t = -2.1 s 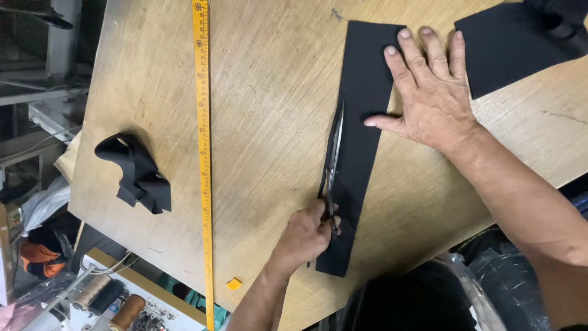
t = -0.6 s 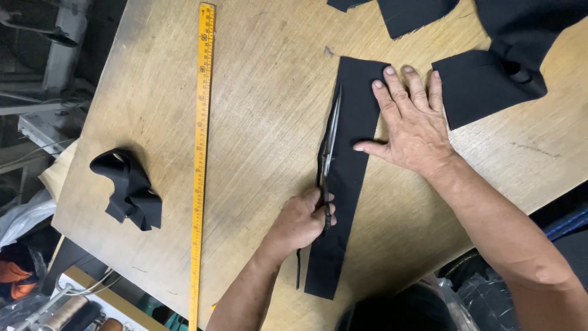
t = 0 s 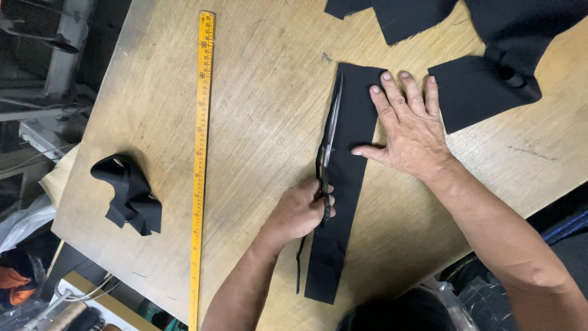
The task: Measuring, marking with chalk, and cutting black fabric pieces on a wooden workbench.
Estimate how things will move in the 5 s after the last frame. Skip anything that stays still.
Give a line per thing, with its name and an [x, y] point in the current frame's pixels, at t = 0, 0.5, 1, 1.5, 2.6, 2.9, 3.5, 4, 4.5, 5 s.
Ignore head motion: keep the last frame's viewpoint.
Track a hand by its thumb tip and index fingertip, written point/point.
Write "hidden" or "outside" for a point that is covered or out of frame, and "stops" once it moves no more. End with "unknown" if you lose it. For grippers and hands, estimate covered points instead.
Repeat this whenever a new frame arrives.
metal tailor's scissors: [326, 153] [328, 135] [243, 234] [237, 258] stops
wide rectangular black fabric strip: [345, 182] [345, 182] [345, 182] [348, 167] [354, 145] [354, 143] [348, 140] [325, 209] [211, 214] [147, 172]
left hand: [326, 199]/[335, 195] [331, 183]/[338, 182] [259, 277]/[249, 275] [254, 298]/[247, 296] [335, 143]/[333, 146] [335, 144]/[333, 147] [326, 187]/[312, 179] [308, 240]/[264, 211] [184, 271]/[183, 262] [150, 209]/[120, 205]
right hand: [350, 155]/[374, 87] [351, 156]/[376, 87] [353, 178]/[358, 147] [324, 308]/[322, 301] [365, 104]/[369, 103] [371, 105]/[373, 101] [356, 105]/[361, 69] [311, 232]/[310, 216] [186, 212]/[182, 207] [185, 189]/[188, 162]

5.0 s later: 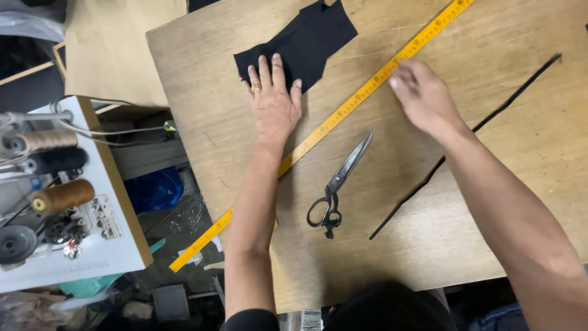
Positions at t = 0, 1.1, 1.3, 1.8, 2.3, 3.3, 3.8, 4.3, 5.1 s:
metal tailor's scissors: [337, 182] [337, 182] [337, 182] [337, 182] [337, 182] [337, 182] [324, 186] [432, 283] [493, 254]
large curved black fabric panel: outside outside outside outside [550, 193] [523, 189] stops
left hand: [298, 81]/[275, 56] outside outside outside [451, 255]/[434, 237] [413, 244]/[409, 221] [331, 231]/[324, 231] outside [516, 300]/[520, 296]
right hand: [395, 79]/[400, 61] outside outside outside [576, 244]/[577, 206] [538, 218]/[564, 193] [497, 227]/[544, 201] [564, 217]/outside [571, 223]/outside

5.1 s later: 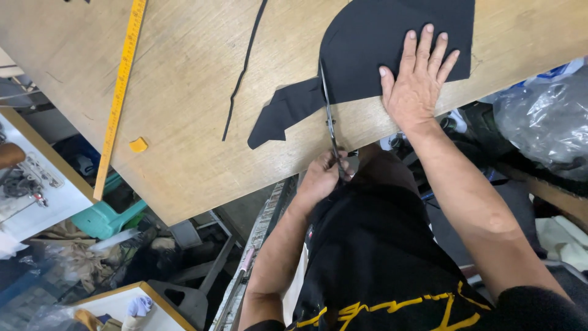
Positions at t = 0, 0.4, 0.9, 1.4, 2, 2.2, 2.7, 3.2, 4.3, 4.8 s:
metal tailor's scissors: [330, 122] [297, 119] [246, 119] [266, 116] [274, 119] [273, 120] [260, 162] [287, 149] [291, 137] [293, 127]
large curved black fabric panel: [395, 41] [395, 41] [394, 35] [385, 50] [339, 72] [341, 73] [347, 73] [350, 77] stops
angular black fabric scrap: [283, 112] [277, 108] [232, 100] stops
left hand: [341, 161]/[348, 156] [301, 159]/[307, 149] [243, 160]/[240, 162] [260, 157]/[256, 156] [261, 158]/[257, 156] [257, 160]/[256, 161] [251, 198]/[246, 193] [283, 186]/[287, 178] [288, 173]/[295, 169] [288, 165]/[298, 163]
right hand: [381, 65]/[413, 31] [384, 68]/[410, 26] [332, 68]/[343, 57] [413, 109]/[421, 101] [331, 138]/[327, 150] [318, 116]/[333, 90] [322, 82]/[348, 55] [322, 84]/[347, 57] [321, 88]/[346, 61] [319, 94]/[344, 66]

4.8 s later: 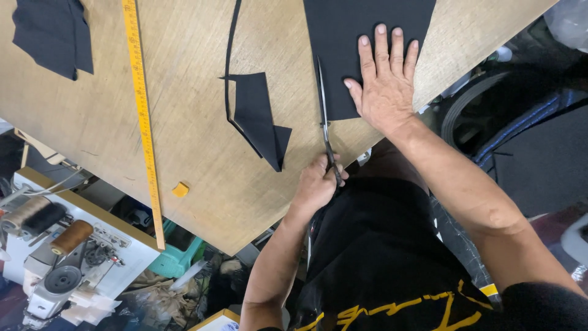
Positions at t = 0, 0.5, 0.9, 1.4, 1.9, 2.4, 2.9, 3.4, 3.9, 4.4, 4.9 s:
metal tailor's scissors: [325, 124] [324, 111] [320, 98] [318, 76] [289, 98] [289, 131] [330, 102] [332, 92] [332, 80] [329, 74] [321, 144]
large curved black fabric panel: [367, 46] [367, 46] [367, 46] [367, 46] [369, 37] outside outside outside outside outside [376, 19]
short thin black fabric trimming: hidden hidden hidden [305, 34] [273, 59] [271, 100] stops
left hand: [334, 167]/[342, 160] [336, 152]/[342, 148] [334, 139]/[341, 135] [335, 120]/[336, 115] [306, 137]/[314, 129] [288, 174]/[272, 161] [335, 148]/[344, 135] [346, 137]/[349, 129] [344, 127]/[350, 119] [343, 120]/[347, 113] [321, 186]/[318, 187]
right hand: [343, 78]/[363, 37] [344, 88]/[362, 47] [345, 92]/[360, 51] [348, 98]/[361, 56] [362, 93]/[363, 46] [357, 15]/outside [351, 28]/outside [351, 38]/outside [350, 52]/outside [350, 61]/[359, 10] [409, 37]/outside

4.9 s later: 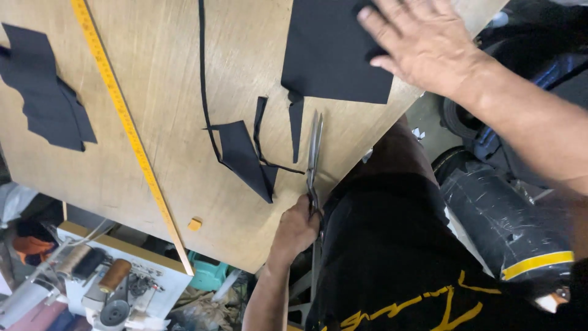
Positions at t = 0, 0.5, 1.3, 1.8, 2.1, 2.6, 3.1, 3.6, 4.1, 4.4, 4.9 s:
metal tailor's scissors: [311, 171] [312, 133] [315, 133] [314, 132] [316, 118] [320, 102] [319, 87] [316, 71] [306, 58] [302, 48] [289, 36]
large curved black fabric panel: [340, 46] [356, 31] stops
left hand: [318, 212]/[316, 212] [318, 178]/[319, 164] [319, 178]/[322, 164] [317, 175]/[324, 166] [319, 163]/[325, 153] [323, 151]/[331, 141] [323, 135]/[331, 128] [320, 121]/[326, 113] [302, 110]/[314, 103] [298, 97]/[304, 97] [278, 86]/[283, 80]

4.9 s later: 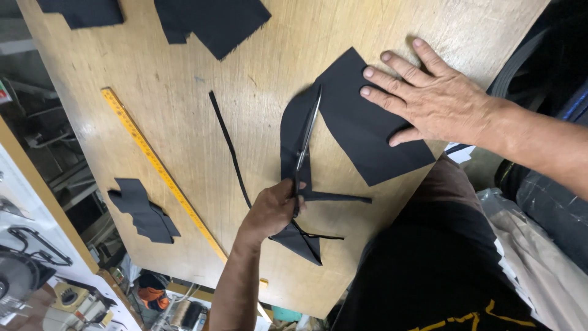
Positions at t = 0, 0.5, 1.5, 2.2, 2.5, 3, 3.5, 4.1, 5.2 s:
metal tailor's scissors: [302, 154] [290, 144] [288, 123] [280, 159] [310, 213] [315, 184] [318, 191] stops
large curved black fabric panel: [370, 121] [370, 121] [370, 121] [375, 89] [394, 90] [399, 92] [389, 92] [250, 182] hidden
curved black fabric offcut with tail: [294, 152] [294, 152] [294, 152] [294, 168] [292, 175] stops
left hand: [302, 199]/[305, 190] [276, 187]/[283, 183] [268, 160]/[270, 165] [290, 204]/[296, 194] [333, 247]/[328, 244] [345, 214]/[330, 219] [379, 160]/[345, 157] [242, 227]/[243, 219] [282, 248]/[265, 239]
right hand: [391, 148]/[359, 87] [394, 146]/[360, 86] [393, 147]/[358, 87] [394, 119]/[396, 50] [471, 115]/[482, 83] [466, 26]/[449, 2] [425, 20]/[423, 7] [255, 164]/[250, 150] [332, 209]/[325, 185]

